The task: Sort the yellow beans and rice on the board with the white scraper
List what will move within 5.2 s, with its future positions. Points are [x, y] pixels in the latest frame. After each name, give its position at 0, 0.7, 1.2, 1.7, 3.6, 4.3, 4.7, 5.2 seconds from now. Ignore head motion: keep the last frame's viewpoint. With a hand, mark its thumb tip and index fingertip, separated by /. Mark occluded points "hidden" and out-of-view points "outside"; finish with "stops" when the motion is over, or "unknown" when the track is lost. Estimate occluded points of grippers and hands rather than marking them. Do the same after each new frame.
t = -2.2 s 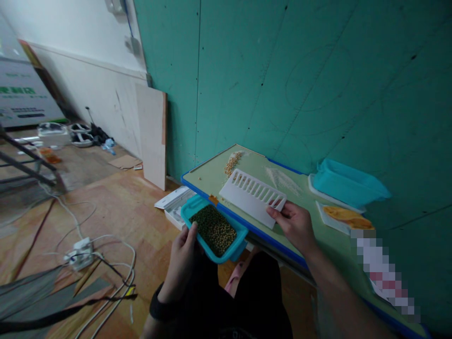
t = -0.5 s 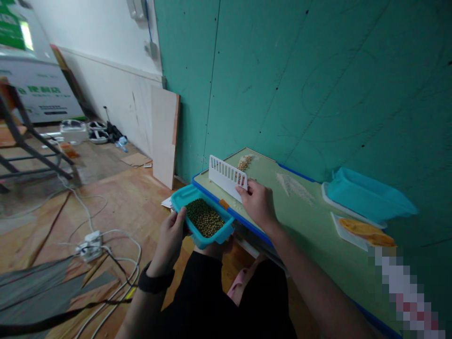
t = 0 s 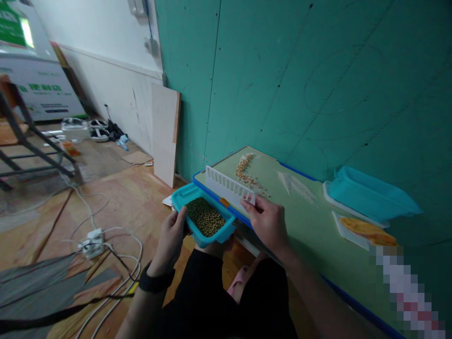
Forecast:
white slotted scraper: [230, 188] [221, 203] [224, 190] [236, 198] [286, 185] [297, 189] [305, 225] [300, 190]
teal container of beans: [204, 216] [215, 239] [215, 241] [216, 240] [220, 240] stops
left hand: [189, 207]/[192, 213] [206, 233]/[206, 239] [209, 236]/[207, 239] [209, 236]/[208, 236] [210, 236]/[209, 237] [211, 237]/[208, 241] stops
right hand: [246, 201]/[243, 202] [239, 226]/[231, 213] [227, 211]/[225, 197] [241, 220]/[238, 206] [302, 201]/[297, 200] [309, 206]/[307, 208] [334, 251]/[316, 235] [320, 206]/[313, 203]

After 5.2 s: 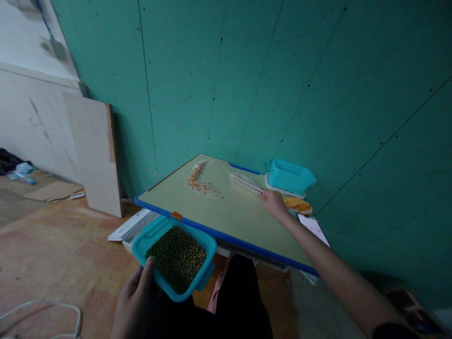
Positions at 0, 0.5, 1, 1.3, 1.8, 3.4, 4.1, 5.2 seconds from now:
white slotted scraper: [246, 186] [222, 174] [218, 179] [216, 179] [212, 179] [201, 183] [195, 185] [205, 191]
right hand: [262, 195]/[258, 193] [232, 178]/[234, 175] [230, 181]/[230, 178] [227, 181]/[229, 178] [223, 181]/[225, 178] [212, 184]/[215, 181] [207, 185]/[210, 183] [219, 194]/[222, 189]

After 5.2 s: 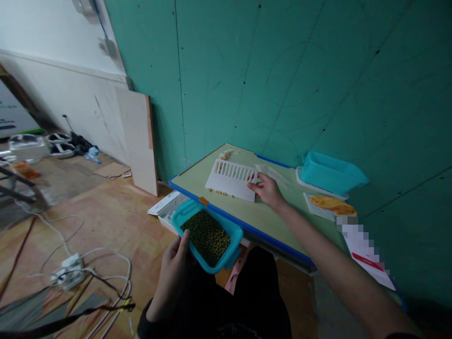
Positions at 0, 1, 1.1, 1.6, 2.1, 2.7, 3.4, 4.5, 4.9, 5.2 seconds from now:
white slotted scraper: [232, 180] [273, 191] [278, 190] [269, 195] [282, 203] [245, 226] [240, 211] [228, 193] [225, 196] [216, 192]
teal container of beans: [207, 235] [209, 235] [209, 235] [209, 235] [209, 235] [208, 233] [203, 228] [188, 217] stops
left hand: [193, 233]/[192, 245] [195, 235]/[198, 238] [195, 235]/[198, 238] [196, 235]/[198, 241] [195, 236]/[199, 241] [195, 232]/[197, 242] [190, 224]/[190, 235] [171, 210]/[173, 219] [172, 211]/[176, 217] [171, 209]/[176, 213]
right hand: [245, 184]/[248, 180] [288, 204]/[289, 203] [291, 202]/[293, 202] [285, 204]/[287, 205] [296, 220]/[298, 220] [267, 248]/[263, 239] [259, 224]/[257, 220] [243, 205]/[243, 201] [241, 207]/[240, 203] [232, 204]/[231, 200]

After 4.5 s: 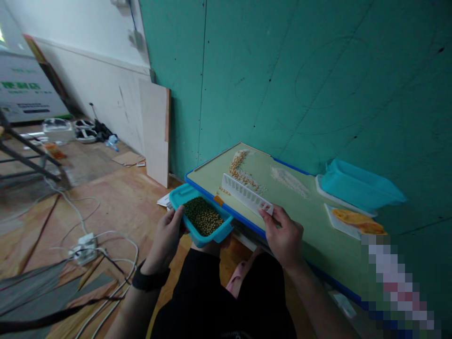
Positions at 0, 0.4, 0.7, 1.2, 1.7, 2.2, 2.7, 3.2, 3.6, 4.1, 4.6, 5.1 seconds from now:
white slotted scraper: [246, 196] [243, 198] [235, 193] [234, 200] [262, 166] [253, 169] [251, 169] [250, 165] [243, 167] [240, 167] [237, 169] [232, 170]
teal container of beans: [202, 215] [203, 216] [201, 214] [209, 225] [226, 238] [226, 238] [226, 239] [221, 239] [216, 238] [221, 239] [220, 238] [216, 234]
left hand: [186, 206]/[187, 215] [187, 207]/[190, 213] [187, 205]/[190, 209] [193, 217]/[194, 224] [212, 234]/[211, 241] [213, 238]/[211, 250] [214, 237]/[212, 243] [207, 237]/[207, 241] [202, 233]/[202, 233] [208, 234]/[203, 249] [206, 235]/[203, 248] [200, 229]/[199, 238]
right hand: [262, 211]/[262, 206] [260, 213]/[259, 208] [251, 208]/[250, 204] [254, 215]/[252, 211] [274, 168]/[278, 168] [267, 173]/[268, 170] [263, 172]/[265, 171] [262, 169]/[263, 166] [253, 171]/[256, 168] [251, 172]/[253, 168] [248, 174]/[249, 170] [245, 176]/[246, 171]

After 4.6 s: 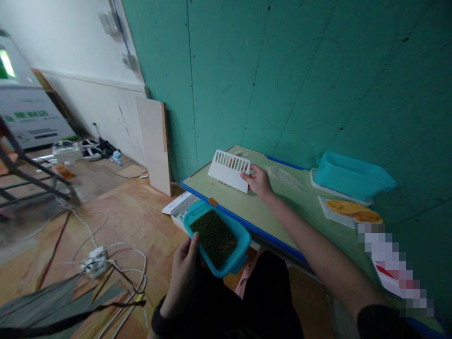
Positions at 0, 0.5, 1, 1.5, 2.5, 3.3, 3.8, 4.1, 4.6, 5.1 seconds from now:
white slotted scraper: [230, 170] [225, 173] [224, 175] [228, 177] [245, 199] [238, 193] [244, 204] [270, 177] [268, 181] [265, 184]
teal container of beans: [216, 237] [212, 234] [209, 228] [212, 229] [214, 229] [214, 229] [214, 229] [215, 231] stops
left hand: [201, 235]/[201, 248] [194, 230]/[196, 239] [193, 222]/[197, 231] [197, 225]/[200, 233] [198, 225]/[201, 236] [198, 224]/[200, 237] [198, 223]/[201, 232] [200, 227]/[204, 237] [206, 233]/[209, 241] [206, 234]/[207, 242]
right hand: [240, 175]/[242, 170] [237, 176]/[239, 172] [235, 178]/[238, 175] [241, 181]/[243, 178] [260, 208]/[261, 205] [256, 205]/[253, 201] [266, 213]/[263, 210] [284, 184]/[287, 183] [283, 186]/[285, 184] [279, 187]/[281, 184]

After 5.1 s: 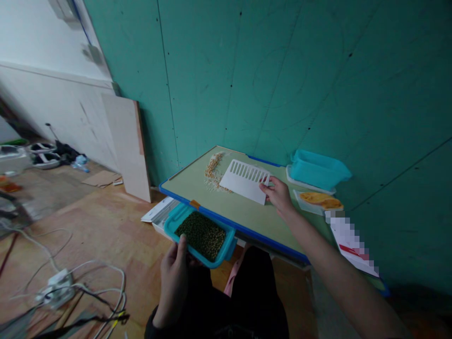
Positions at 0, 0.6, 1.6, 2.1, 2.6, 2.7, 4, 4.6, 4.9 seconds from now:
white slotted scraper: [245, 182] [240, 184] [245, 183] [241, 186] [238, 187] [237, 188] [280, 216] [249, 203] [238, 200]
teal container of beans: [200, 234] [200, 234] [201, 235] [200, 235] [201, 235] [200, 235] [209, 241] [206, 237] [196, 231]
left hand: [187, 238]/[190, 246] [188, 237]/[191, 246] [188, 237]/[191, 247] [189, 238]/[192, 246] [188, 237]/[191, 246] [188, 238]/[191, 245] [201, 246]/[200, 246] [198, 239]/[199, 238] [190, 235]/[190, 233]
right hand: [258, 185]/[260, 181] [254, 186]/[257, 183] [256, 184]/[258, 181] [255, 187]/[257, 183] [253, 188]/[255, 185] [253, 189]/[255, 185] [297, 233]/[297, 233] [266, 219]/[264, 216] [255, 210]/[254, 207]

